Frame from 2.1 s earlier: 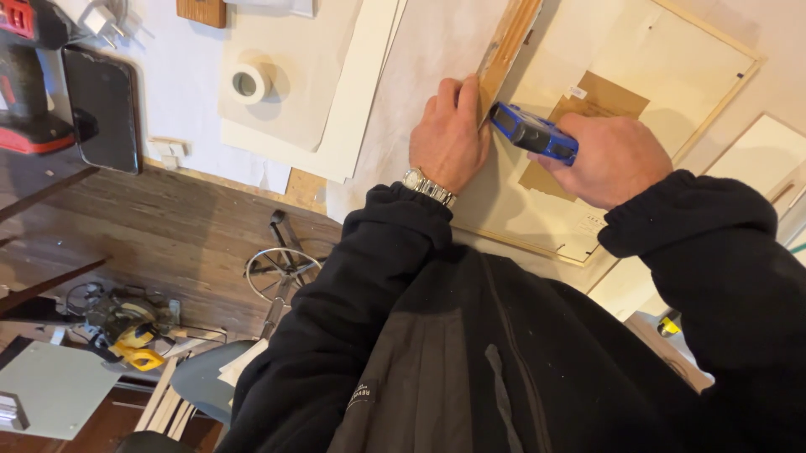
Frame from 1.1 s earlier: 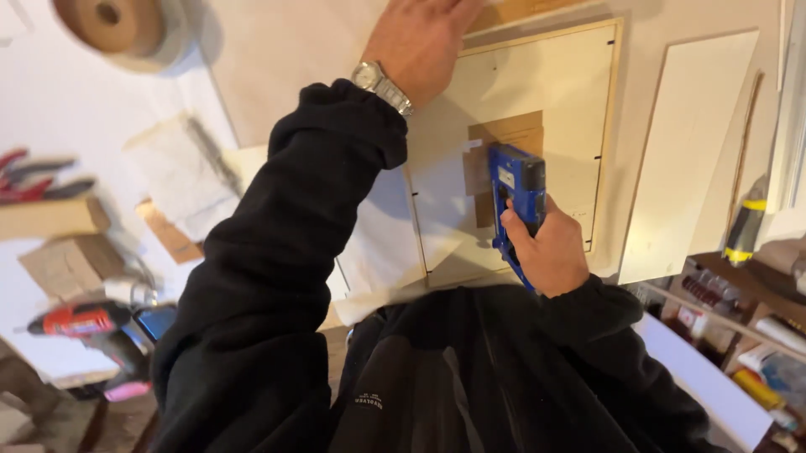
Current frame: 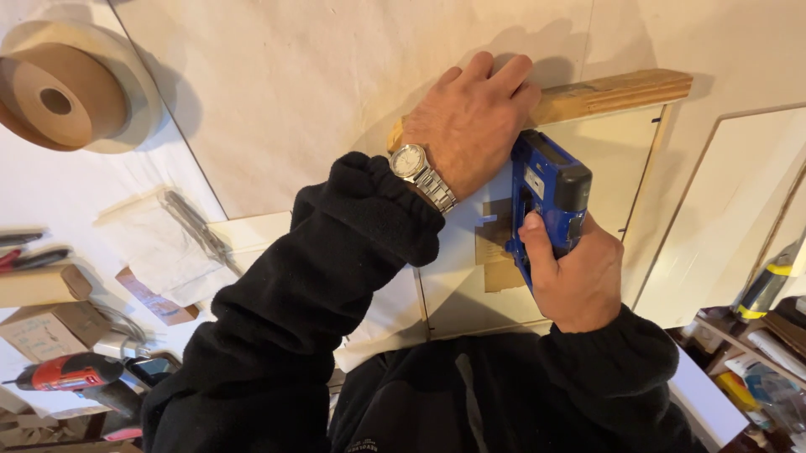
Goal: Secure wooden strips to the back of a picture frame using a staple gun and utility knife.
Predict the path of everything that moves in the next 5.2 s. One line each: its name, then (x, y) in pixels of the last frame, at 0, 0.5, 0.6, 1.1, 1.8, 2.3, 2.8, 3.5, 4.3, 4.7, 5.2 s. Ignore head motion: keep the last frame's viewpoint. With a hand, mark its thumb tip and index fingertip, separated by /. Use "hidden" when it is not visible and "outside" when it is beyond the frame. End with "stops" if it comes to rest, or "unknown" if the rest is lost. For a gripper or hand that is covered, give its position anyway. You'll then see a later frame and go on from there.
blue staple gun: (548, 199) (550, 196) (550, 200) (527, 227) (435, 224) (436, 221) (559, 243) (642, 187) (646, 170) (641, 172) (699, 237)
wooden strip: (544, 106) (546, 101) (546, 103) (541, 112) (503, 117) (504, 120) (524, 102) (641, 83) (639, 80) (641, 80) (630, 61)
left hand: (515, 118)/(520, 98) (508, 115)/(517, 94) (508, 116)/(518, 95) (444, 124)/(469, 100) (404, 164)/(423, 111) (404, 163)/(423, 110) (417, 147)/(433, 104) (590, 116)/(619, 61) (612, 95)/(632, 64) (615, 92)/(632, 59) (620, 79)/(635, 42)
right hand: (529, 214)/(534, 213) (532, 215)/(539, 214) (533, 215)/(539, 220) (509, 249)/(511, 242) (416, 255)/(429, 244) (420, 252)/(435, 249) (544, 265)/(547, 253) (633, 219)/(638, 208) (631, 201)/(634, 193) (628, 203)/(633, 195) (689, 254)/(683, 239)

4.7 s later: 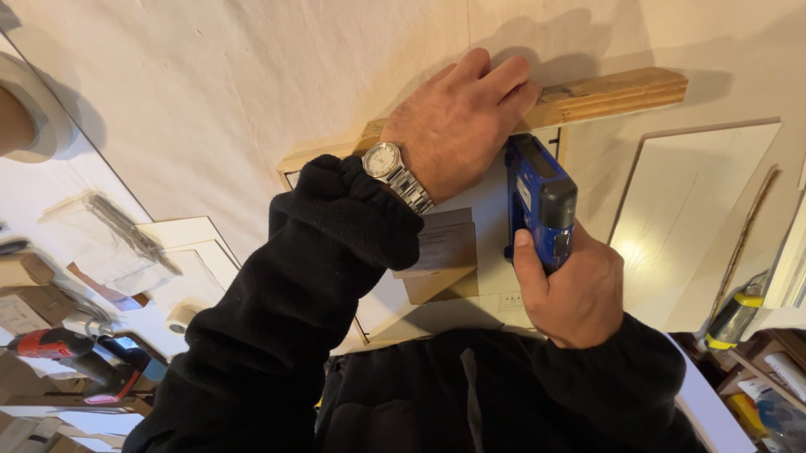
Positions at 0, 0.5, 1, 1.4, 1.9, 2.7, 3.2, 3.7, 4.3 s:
blue staple gun: (539, 204) (597, 277) (674, 400) (648, 390) (586, 385) (384, 296) (392, 280) (389, 288) (402, 276)
wooden strip: (531, 109) (537, 85) (426, 275) (374, 364) (421, 336) (417, 318) (421, 319) (421, 319) (424, 312)
left hand: (506, 120)/(521, 87) (530, 103)/(539, 66) (396, 202)/(377, 205) (362, 356)/(346, 345) (420, 347)/(397, 331) (378, 314)/(360, 308) (382, 312)/(366, 301) stops
right hand: (520, 235)/(534, 226) (581, 293)/(586, 276) (668, 411)/(653, 392) (643, 401)/(637, 380) (585, 403)/(581, 379) (401, 301)/(388, 282) (405, 276)/(387, 264) (399, 283)/(393, 271) (420, 271)/(403, 260)

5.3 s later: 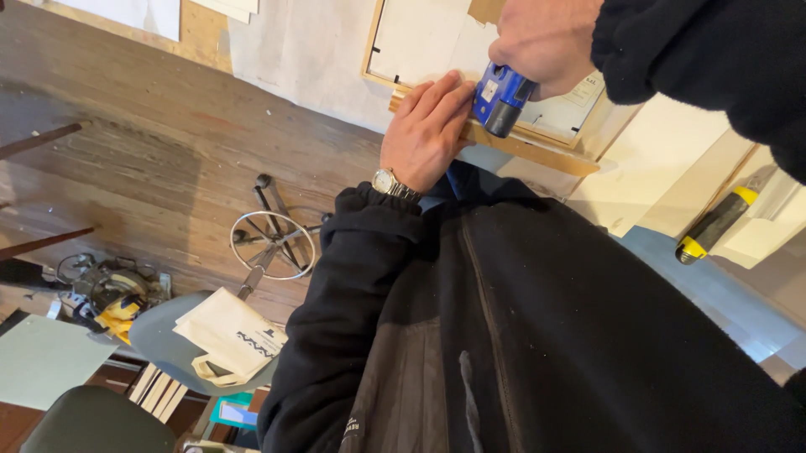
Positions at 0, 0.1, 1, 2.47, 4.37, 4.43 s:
blue staple gun: (502, 98) (504, 96) (579, 107) (702, 73) hidden hidden
wooden strip: (494, 138) (494, 137) (508, 141) (502, 160) hidden hidden
left hand: (465, 136)/(470, 96) (464, 135)/(471, 95) (491, 136)/(501, 103) (509, 154)/(522, 130) outside outside
right hand: (536, 92)/(525, 60) (536, 95)/(524, 60) (616, 109)/(598, 76) (720, 102)/(743, 88) unknown

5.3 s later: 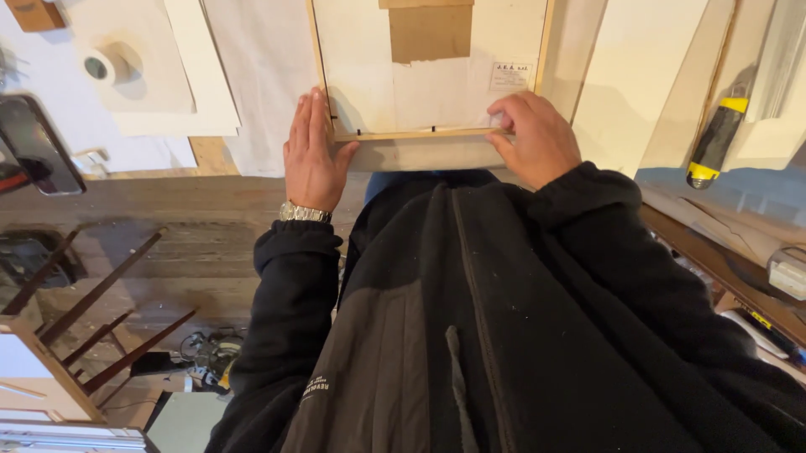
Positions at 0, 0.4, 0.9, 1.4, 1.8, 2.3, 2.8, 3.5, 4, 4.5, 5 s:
left hand: (354, 145)/(316, 91) (353, 151)/(316, 99) (354, 151)/(318, 102) (351, 148)/(336, 105) (350, 146)/(337, 104) (350, 144)/(341, 104) (347, 141)/(343, 104) (343, 141)/(343, 110) (347, 143)/(345, 113) (348, 143)/(345, 113) (355, 114)/(325, 64)
right hand: (490, 136)/(495, 115) (490, 128)/(502, 114) (500, 118)/(497, 114) (497, 123)/(498, 125) (508, 135)/(515, 133) (510, 111)/(516, 112) (584, 80)/(590, 77) (522, 123)/(550, 114) (516, 122)/(549, 113) (515, 122)/(548, 113) (479, 126)/(503, 126)

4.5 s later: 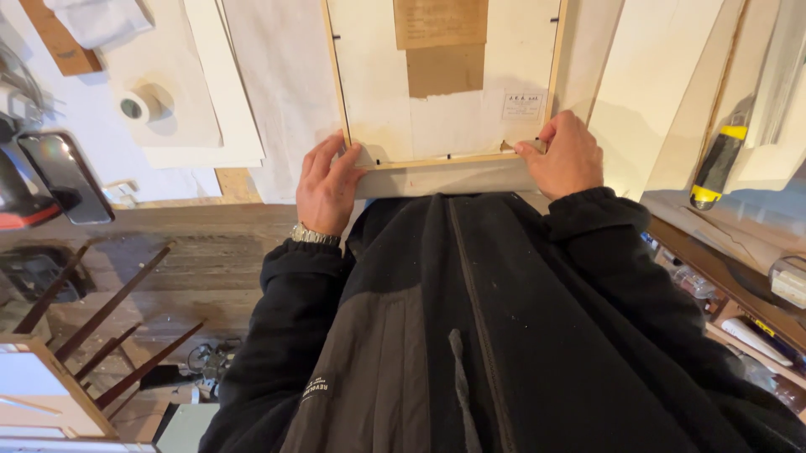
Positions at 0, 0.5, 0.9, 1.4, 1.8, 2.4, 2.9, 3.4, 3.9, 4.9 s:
light wooden picture frame with portrait: (443, 44) (443, 44) (443, 44) (443, 44) (443, 44) (443, 44) (443, 44) (443, 44) (443, 44) (482, 15)
left hand: (358, 172)/(355, 145) (364, 145)/(335, 100) (368, 143)/(335, 96) (367, 143)/(336, 96) (362, 141)/(339, 97) (384, 166)/(338, 101) (381, 161)/(336, 98) (381, 161)/(336, 96) (382, 160)/(337, 97) (363, 121)/(369, 103)
right hand: (519, 147)/(550, 139) (484, 154)/(507, 153) (453, 160)/(475, 155) (452, 159)/(475, 153) (533, 142)/(549, 142) (522, 148)/(546, 148) (454, 158)/(479, 155) (452, 151)/(476, 149) (454, 149)/(479, 147) (557, 126)/(572, 78)

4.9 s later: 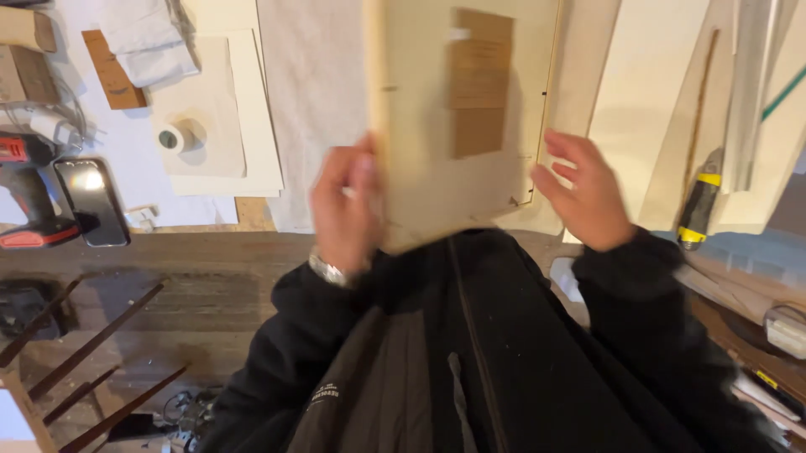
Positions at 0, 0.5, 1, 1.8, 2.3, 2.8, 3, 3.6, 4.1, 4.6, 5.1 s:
light wooden picture frame with portrait: (476, 86) (648, 77) (570, 104) (478, 96) (454, 95) (453, 102) (451, 107) (458, 117) (461, 122) (469, 104) (469, 104)
left hand: (378, 164)/(383, 150) (438, 156)/(440, 132) (425, 130)/(444, 104) (359, 123)/(374, 98) (336, 119)/(356, 98) (344, 119)/(365, 101) (346, 117)/(364, 100) (353, 125)/(370, 100) (360, 128)/(376, 102) (366, 131)/(382, 103) (371, 130)/(386, 104)
right hand: (541, 174)/(551, 136) (789, 104)/(769, 93) (691, 160)/(673, 137) (608, 132)/(587, 107) (587, 129)/(566, 100) (575, 119)/(550, 103) (565, 113)/(540, 105) (578, 118)/(542, 111) (583, 118)/(548, 110) (593, 121)/(557, 115) (594, 120)/(559, 114)

